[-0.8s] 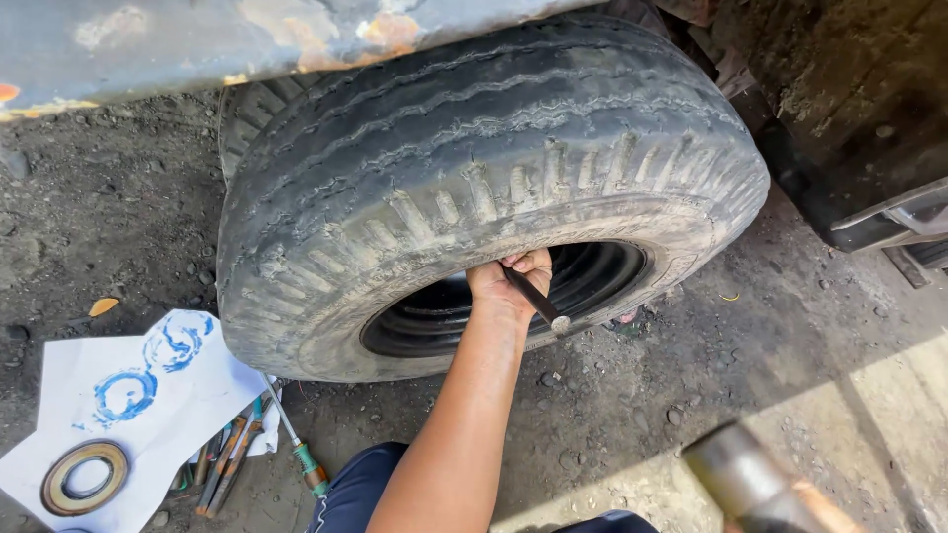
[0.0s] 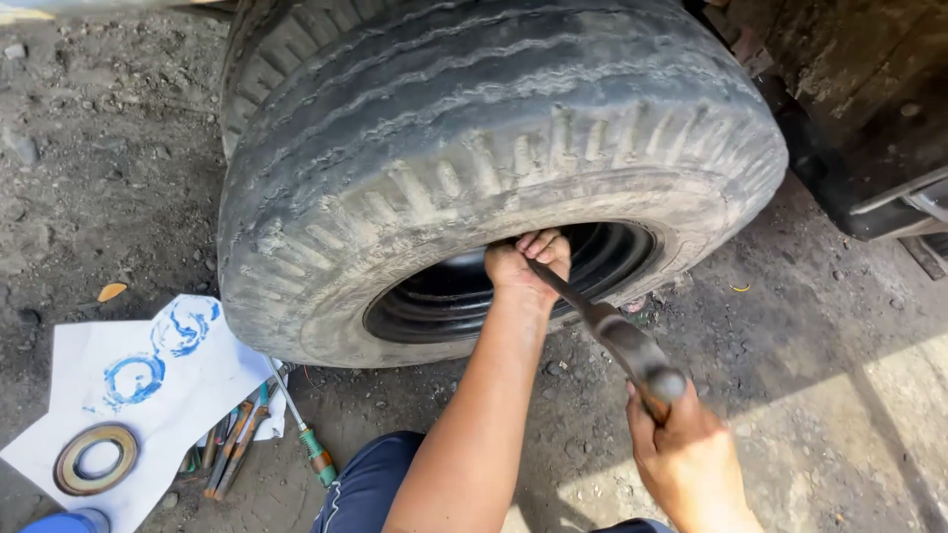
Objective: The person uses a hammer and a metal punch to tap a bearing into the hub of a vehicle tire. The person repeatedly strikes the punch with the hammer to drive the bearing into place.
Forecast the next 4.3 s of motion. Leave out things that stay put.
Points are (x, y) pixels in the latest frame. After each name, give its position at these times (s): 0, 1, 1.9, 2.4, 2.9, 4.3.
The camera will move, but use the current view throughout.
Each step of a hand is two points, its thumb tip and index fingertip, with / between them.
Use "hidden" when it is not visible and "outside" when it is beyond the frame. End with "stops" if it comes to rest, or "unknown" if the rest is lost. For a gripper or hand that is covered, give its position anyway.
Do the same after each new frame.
ball-peen hammer with orange handle: (652, 378) (632, 411) (625, 429) (611, 418) (635, 441) (600, 431)
dark metal punch: (555, 283) (560, 286) (558, 290) (547, 304) (558, 292) (538, 334)
left hand: (518, 224)/(514, 240) (512, 237)/(521, 248) (514, 245)/(521, 253) (495, 245)/(518, 259) (495, 246)/(521, 259) (517, 264)/(536, 286)
right hand: (646, 409)/(650, 384) (633, 412)/(633, 405) (624, 417)/(623, 404) (597, 394)/(600, 388) (624, 409)/(629, 407) (613, 381)/(608, 380)

